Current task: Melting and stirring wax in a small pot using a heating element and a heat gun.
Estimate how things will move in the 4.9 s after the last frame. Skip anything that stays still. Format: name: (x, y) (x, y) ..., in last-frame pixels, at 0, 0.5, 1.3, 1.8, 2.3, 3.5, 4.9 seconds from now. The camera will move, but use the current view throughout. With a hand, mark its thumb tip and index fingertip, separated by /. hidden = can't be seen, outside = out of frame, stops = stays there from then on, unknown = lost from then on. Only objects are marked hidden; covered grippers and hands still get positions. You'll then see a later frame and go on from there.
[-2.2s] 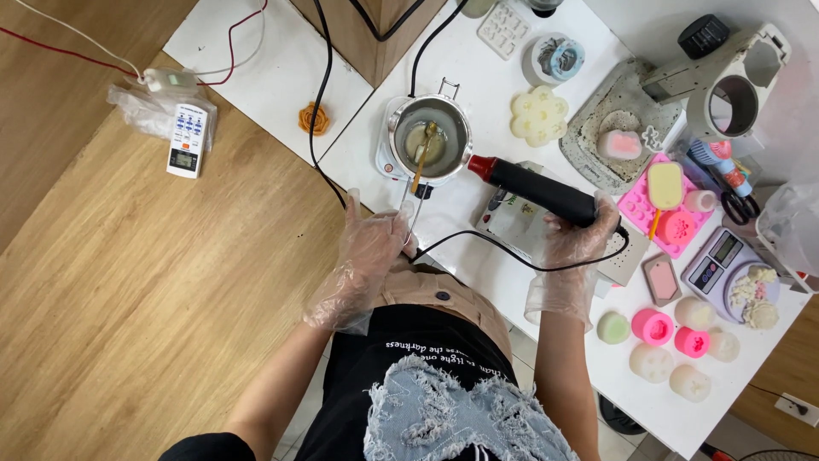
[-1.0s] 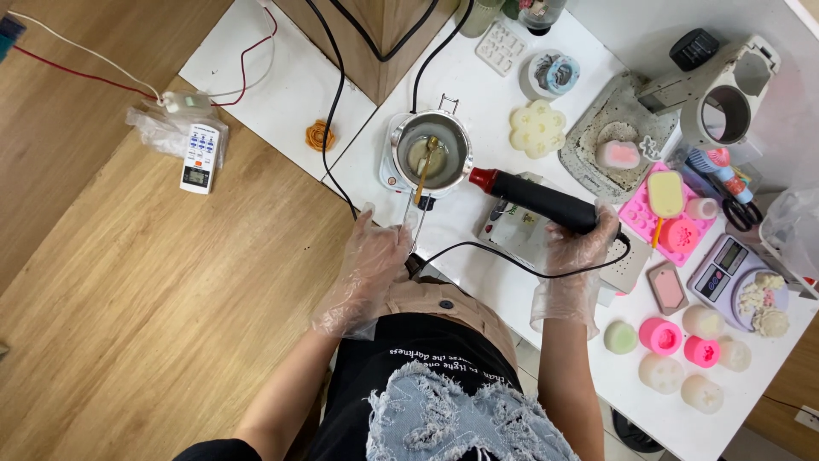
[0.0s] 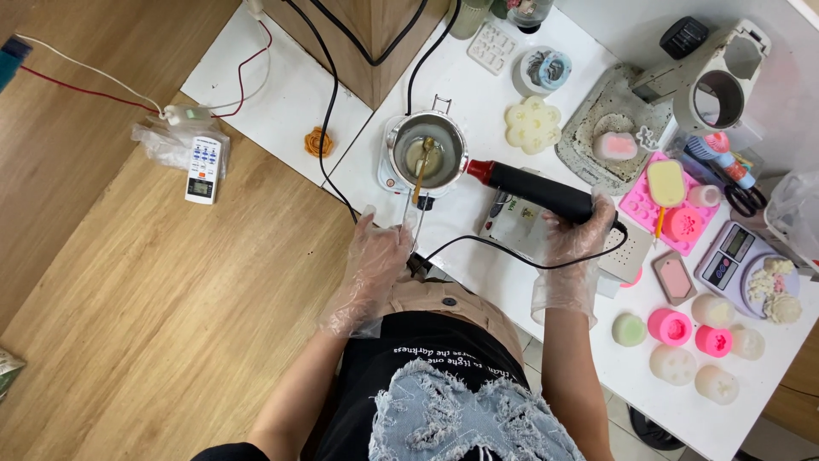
black heat gun with red nozzle: (536, 191) (533, 195) (535, 191) (544, 186) (540, 173) stops
left hand: (391, 244)/(404, 221) (397, 237)/(405, 220) (401, 238)/(404, 228) (392, 244)/(405, 214) (397, 221)/(386, 240) (391, 215)/(383, 225) (389, 214)/(378, 232)
right hand: (604, 193)/(575, 196) (602, 194)/(579, 196) (605, 192)/(580, 194) (615, 189)/(584, 194) (613, 170)/(588, 173) stops

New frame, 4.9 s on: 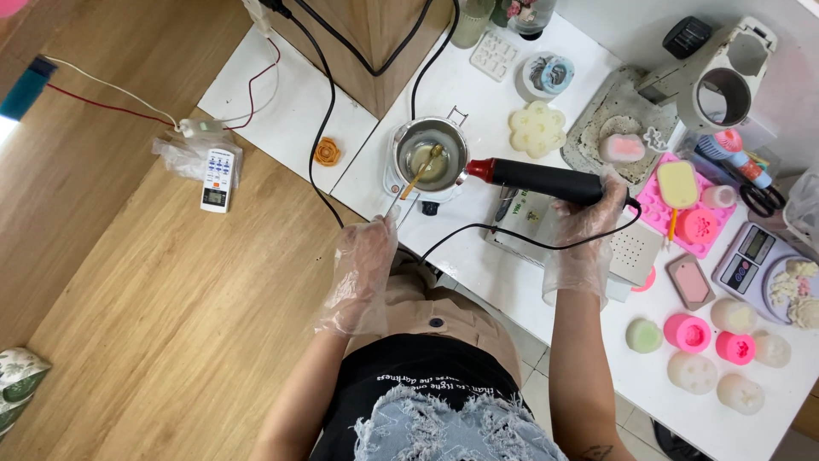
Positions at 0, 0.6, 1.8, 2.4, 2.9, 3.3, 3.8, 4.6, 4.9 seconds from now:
black heat gun with red nozzle: (543, 181) (539, 178) (537, 174) (533, 175) (537, 175) (533, 180) (532, 182) (530, 168) (512, 141)
left hand: (390, 223)/(380, 241) (393, 241)/(399, 217) (398, 253)/(400, 235) (396, 251)/(400, 223) (395, 250)/(398, 224) (395, 257)/(400, 226) (392, 256)/(397, 226) (398, 262)/(400, 249) (396, 262)/(399, 247)
right hand: (615, 172)/(594, 178) (609, 171)/(587, 173) (604, 164)/(581, 169) (603, 166)/(579, 172) (607, 167)/(578, 177) (603, 173)/(580, 176) (610, 187)/(585, 182) (596, 145)/(575, 161) (563, 116)/(557, 128)

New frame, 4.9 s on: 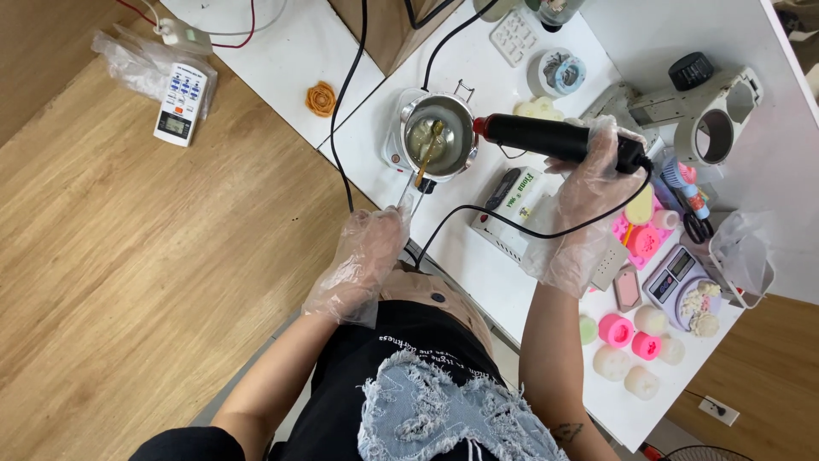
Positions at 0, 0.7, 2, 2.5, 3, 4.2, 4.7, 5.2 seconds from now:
black heat gun with red nozzle: (548, 138) (533, 129) (512, 132) (504, 128) stops
left hand: (387, 238)/(393, 222) (384, 223)/(388, 211) (392, 228)/(401, 184) (386, 219)/(397, 191) (382, 215)/(395, 185) (389, 236)/(391, 188) (385, 223)/(388, 196) (377, 200)/(369, 195)
right hand: (611, 126)/(596, 135) (623, 132)/(580, 127) (571, 132)/(546, 135) (560, 128)/(536, 131) (560, 128)/(537, 128) (563, 132)/(535, 134) stops

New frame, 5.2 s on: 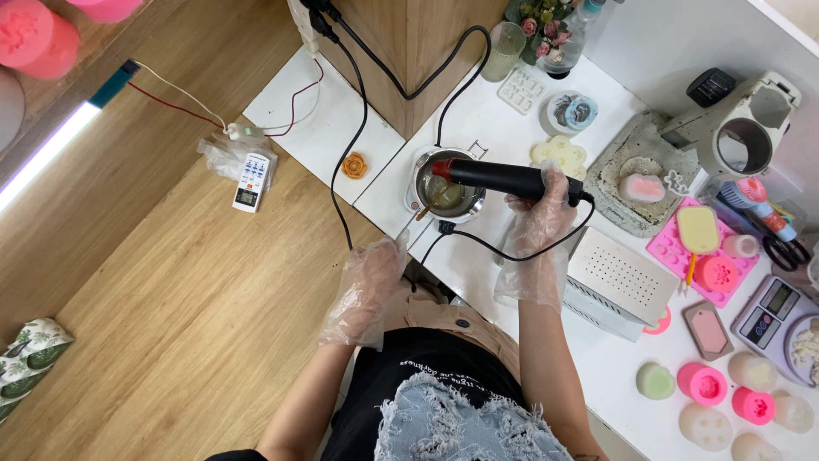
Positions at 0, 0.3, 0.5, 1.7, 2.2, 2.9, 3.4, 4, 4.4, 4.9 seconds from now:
black heat gun with red nozzle: (502, 178) (501, 180) (501, 181) (495, 187) (495, 186) (495, 185) (514, 180) (514, 186) stops
left hand: (398, 249)/(392, 246) (388, 244)/(380, 242) (385, 220)/(368, 239) (371, 200)/(359, 215) (371, 200)/(360, 217) (375, 203)/(363, 226) (379, 216)/(368, 231) (413, 243)/(397, 263) (424, 241)/(409, 254) (440, 258)/(421, 255)
right hand: (555, 166)/(535, 175) (552, 169)/(533, 177) (553, 170)/(536, 178) (546, 173)/(528, 184) (545, 174)/(526, 184) (544, 173)/(524, 183) (557, 176)/(541, 182) (535, 180)/(544, 181) (530, 181)/(539, 181) (526, 183)/(534, 179)

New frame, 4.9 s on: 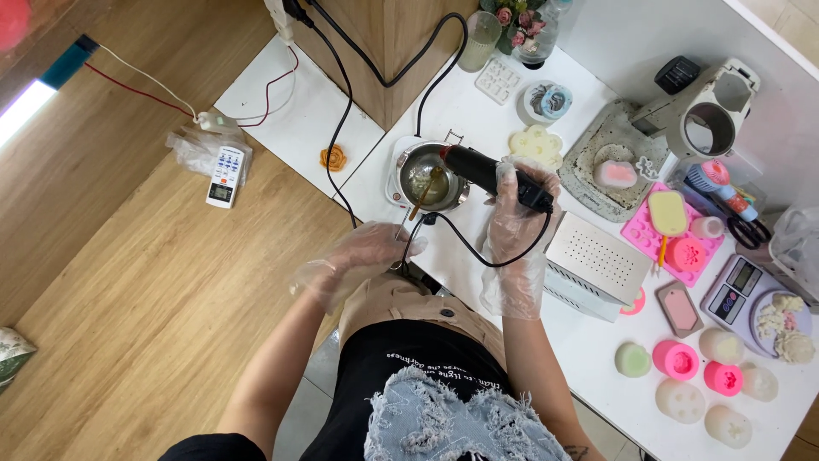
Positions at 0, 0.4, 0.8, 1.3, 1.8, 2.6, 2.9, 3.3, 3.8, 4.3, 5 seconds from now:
black heat gun with red nozzle: (494, 177) (490, 175) (484, 175) (485, 175) (484, 181) (481, 182) (483, 177) (483, 177) (475, 173) (467, 164) (462, 157)
left hand: (423, 249)/(403, 247) (421, 238)/(406, 256) (421, 235)/(416, 254) (424, 255)/(416, 266) (442, 252)/(434, 246) (452, 259)/(454, 264) (454, 249)/(457, 253) (458, 246)/(461, 253) (455, 239)/(461, 249) (461, 235)/(465, 242) (463, 229)/(467, 236)
right hand: (509, 171)/(516, 167) (503, 170)/(512, 167) (500, 172)/(509, 170) (504, 173)/(511, 170) (501, 175)/(511, 172) (493, 178)/(506, 172) (496, 176)/(509, 170) (491, 177)/(503, 168) (479, 175)/(498, 164) (471, 173)/(484, 157) (465, 169)/(478, 150)

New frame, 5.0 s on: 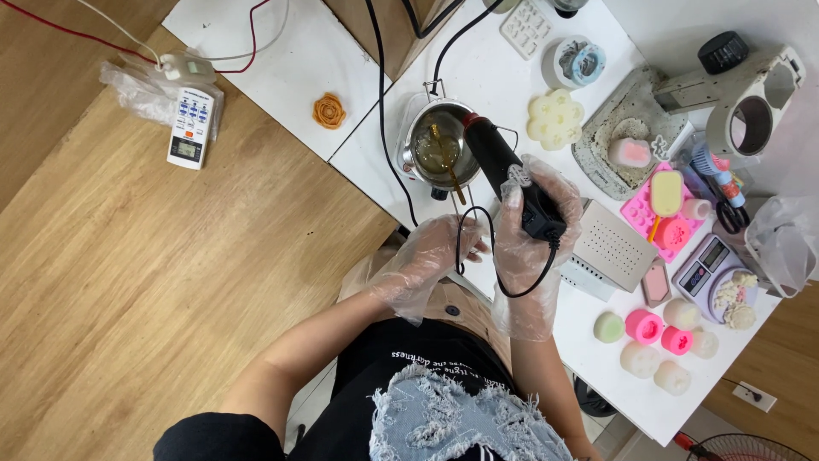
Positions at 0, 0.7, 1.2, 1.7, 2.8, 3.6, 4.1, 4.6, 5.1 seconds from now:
black heat gun with red nozzle: (512, 177) (509, 177) (501, 176) (536, 187) (530, 179) stops
right hand: (514, 191)/(533, 173) (514, 194)/(532, 173) (507, 192)/(530, 174) (543, 183)/(566, 174) (527, 171)/(553, 161) (524, 172)/(550, 162) (526, 174)/(551, 164) (520, 178)/(544, 169) (519, 176)/(543, 167)

